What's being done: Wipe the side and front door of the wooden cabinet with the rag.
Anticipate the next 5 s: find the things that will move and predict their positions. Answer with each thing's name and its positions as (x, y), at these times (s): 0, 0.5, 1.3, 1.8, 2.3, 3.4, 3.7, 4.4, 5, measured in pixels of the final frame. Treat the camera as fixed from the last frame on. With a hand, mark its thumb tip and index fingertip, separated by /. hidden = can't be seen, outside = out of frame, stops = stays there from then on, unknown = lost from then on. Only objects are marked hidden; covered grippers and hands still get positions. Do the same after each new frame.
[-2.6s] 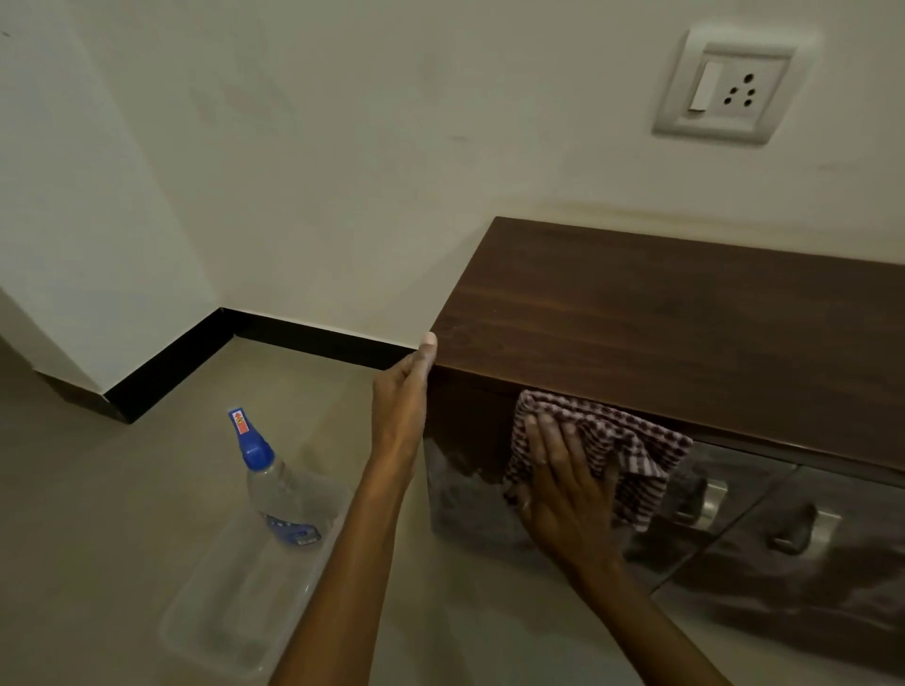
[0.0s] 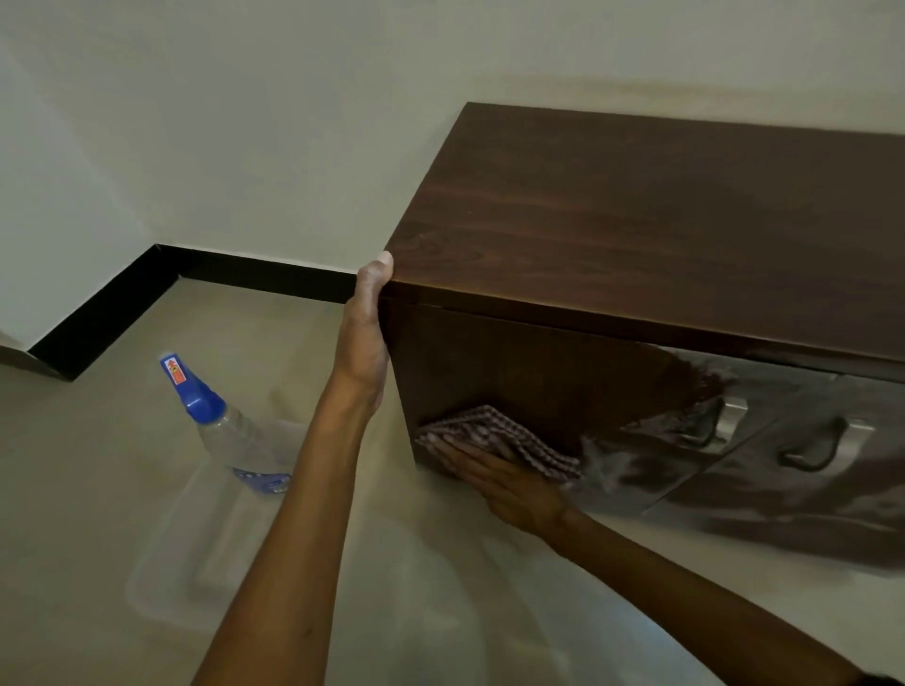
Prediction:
checkered rag: hidden hidden (631, 405) (646, 406) (770, 356) (682, 323) outside (773, 463) (761, 454)

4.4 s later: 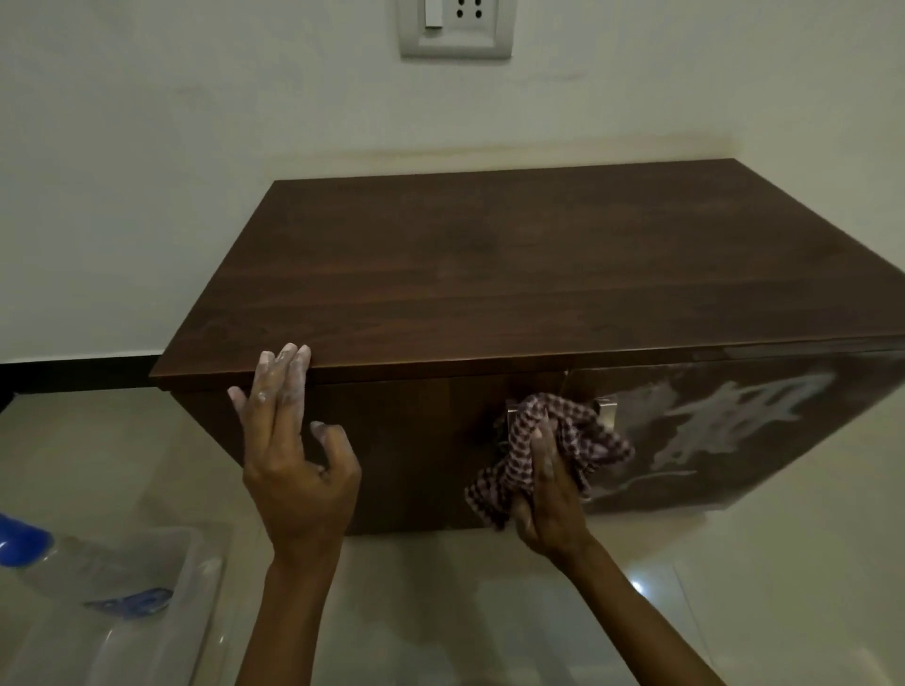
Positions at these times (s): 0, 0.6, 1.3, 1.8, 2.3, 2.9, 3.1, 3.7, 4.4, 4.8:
checkered rag: (552, 450) (550, 443) (510, 523) (573, 521) (568, 465) (610, 466) (572, 471) (561, 452) (654, 462) (713, 391)
left hand: (311, 418)/(288, 352) (389, 417)/(360, 347) (437, 418)/(423, 346) (433, 418)/(423, 344) (430, 415)/(422, 345) (438, 414)/(421, 343) (441, 414)/(424, 344) (443, 416)/(426, 344) (484, 405)/(482, 336) (522, 397)/(525, 330)
right hand: (516, 472)/(540, 412) (508, 460)/(541, 409) (486, 541)/(474, 520) (539, 535)/(529, 525) (566, 476)/(517, 452) (577, 486)/(568, 444) (547, 475)/(579, 435) (529, 460)/(559, 407) (614, 461)/(647, 417) (616, 402)/(661, 351)

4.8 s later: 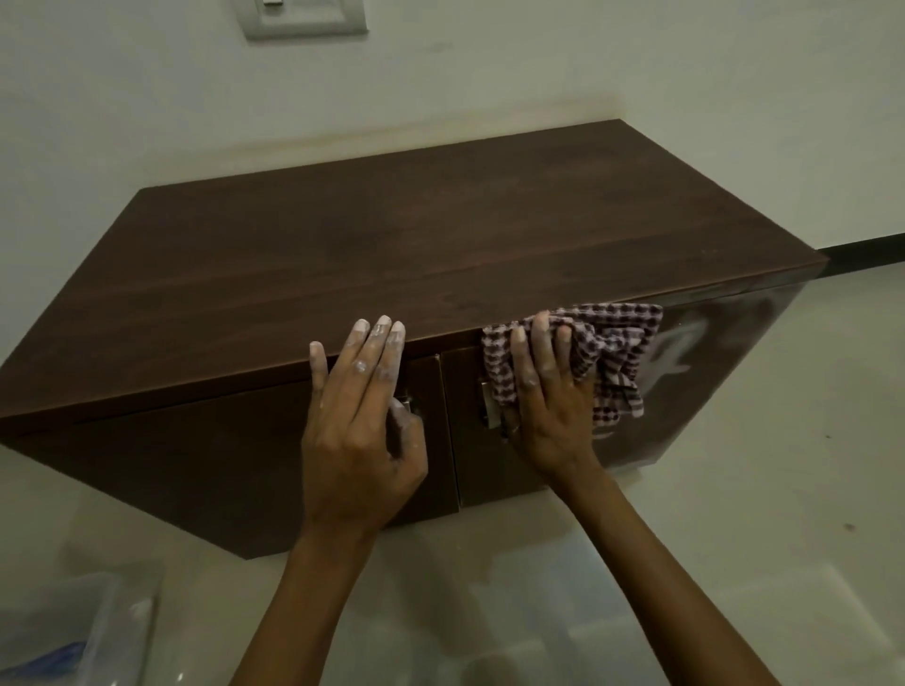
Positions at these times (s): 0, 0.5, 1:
checkered rag: (583, 356) (577, 362) (565, 338)
left hand: (391, 390)/(387, 319) (431, 382)/(426, 309) (431, 381)/(425, 313)
right hand: (499, 380)/(526, 323) (518, 395)/(506, 344) (507, 376)/(481, 316)

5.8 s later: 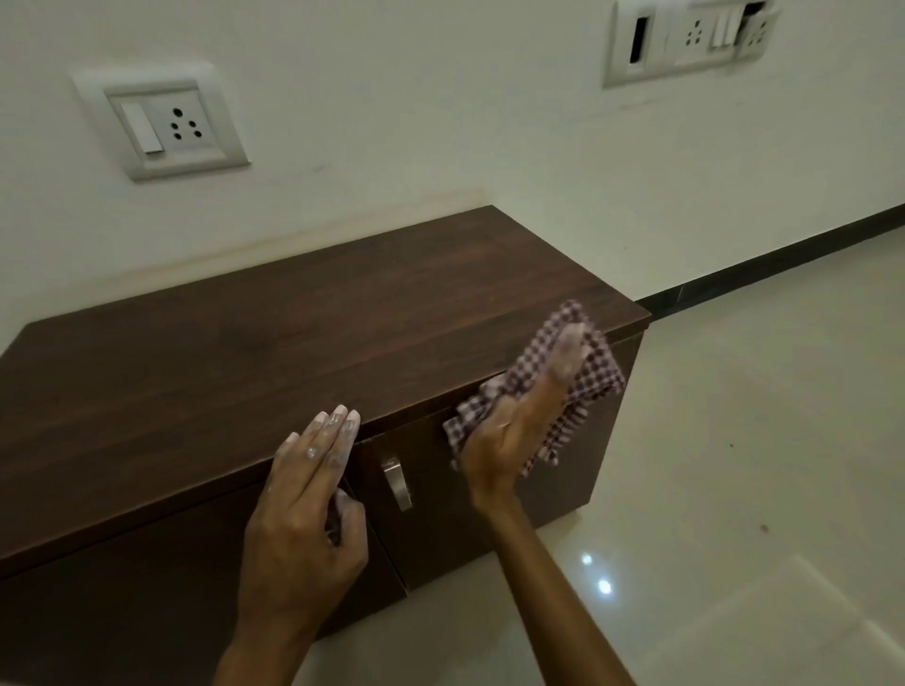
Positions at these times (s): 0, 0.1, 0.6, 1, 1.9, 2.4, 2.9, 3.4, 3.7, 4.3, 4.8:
checkered rag: hidden (465, 405) (405, 409) (295, 443) (376, 365) (499, 326) (590, 302) (502, 408) (330, 542) (360, 549) (329, 583)

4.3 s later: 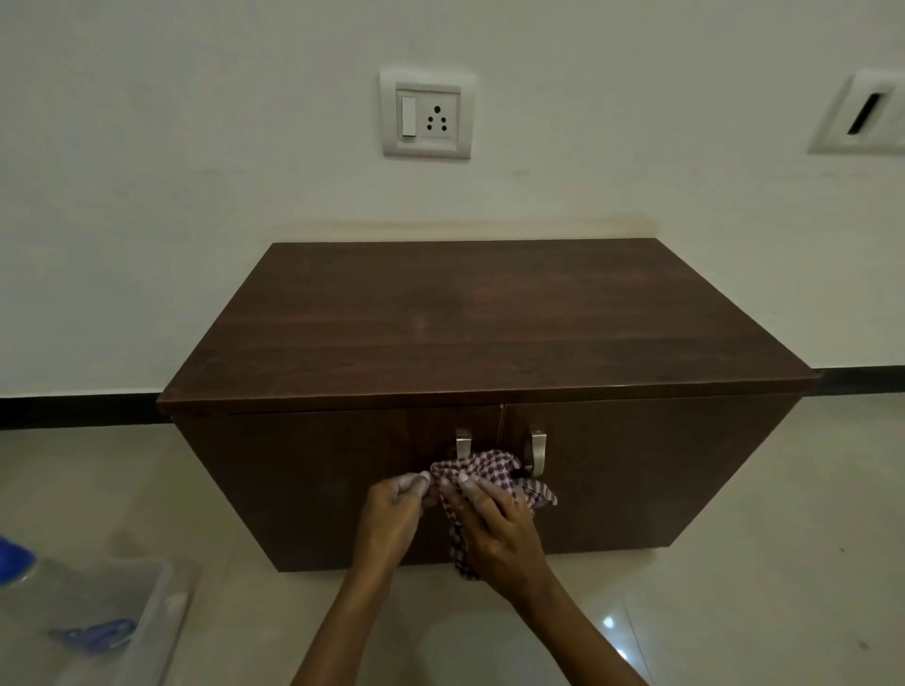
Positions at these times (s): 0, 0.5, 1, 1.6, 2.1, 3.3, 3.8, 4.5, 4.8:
checkered rag: (486, 492) (466, 506) (469, 501) (463, 521) (470, 496) (418, 506) (447, 481) (478, 492) (455, 493)
left hand: (425, 474)/(446, 472) (431, 460)/(447, 450) (433, 462)/(449, 456) (433, 463)/(450, 456) (422, 466)/(440, 457) (393, 468)/(400, 461) (417, 462)/(431, 461) (443, 438)/(465, 444) (435, 432)/(465, 451)
right hand: (453, 512)/(445, 475) (486, 484)/(480, 459) (491, 481)/(483, 444) (491, 483)/(471, 451) (502, 477)/(486, 443) (418, 515)/(438, 468) (448, 473)/(469, 436) (485, 495)/(486, 456) (460, 505)/(472, 459)

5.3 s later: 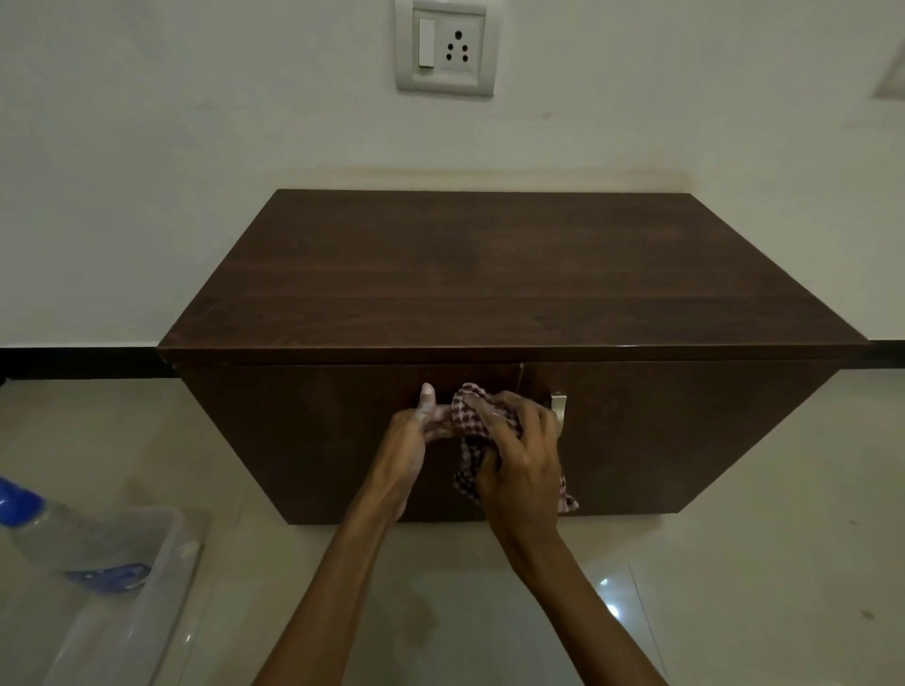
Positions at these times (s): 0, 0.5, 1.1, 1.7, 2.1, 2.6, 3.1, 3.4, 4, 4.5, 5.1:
checkered rag: (484, 436) (487, 433) (490, 460) (496, 477) (489, 484) (480, 463) (564, 492) (557, 426) (578, 427) (572, 437) (557, 464)
left hand: (427, 385)/(476, 412) (421, 386)/(475, 416) (417, 388)/(472, 414) (417, 393)/(473, 415) (414, 395)/(471, 417) (413, 394)/(472, 414) (430, 389)/(470, 416) (509, 386)/(536, 398) (504, 395)/(550, 412) (497, 393)/(550, 414) (500, 398)/(543, 412)
right hand: (501, 436)/(478, 395) (492, 441)/(479, 397) (498, 462)/(474, 436) (499, 490)/(493, 452) (491, 478)/(494, 443) (478, 478)/(474, 435) (586, 470)/(578, 430) (565, 438)/(549, 397) (585, 422)/(577, 386) (579, 444)/(564, 400) (559, 477)/(550, 442)

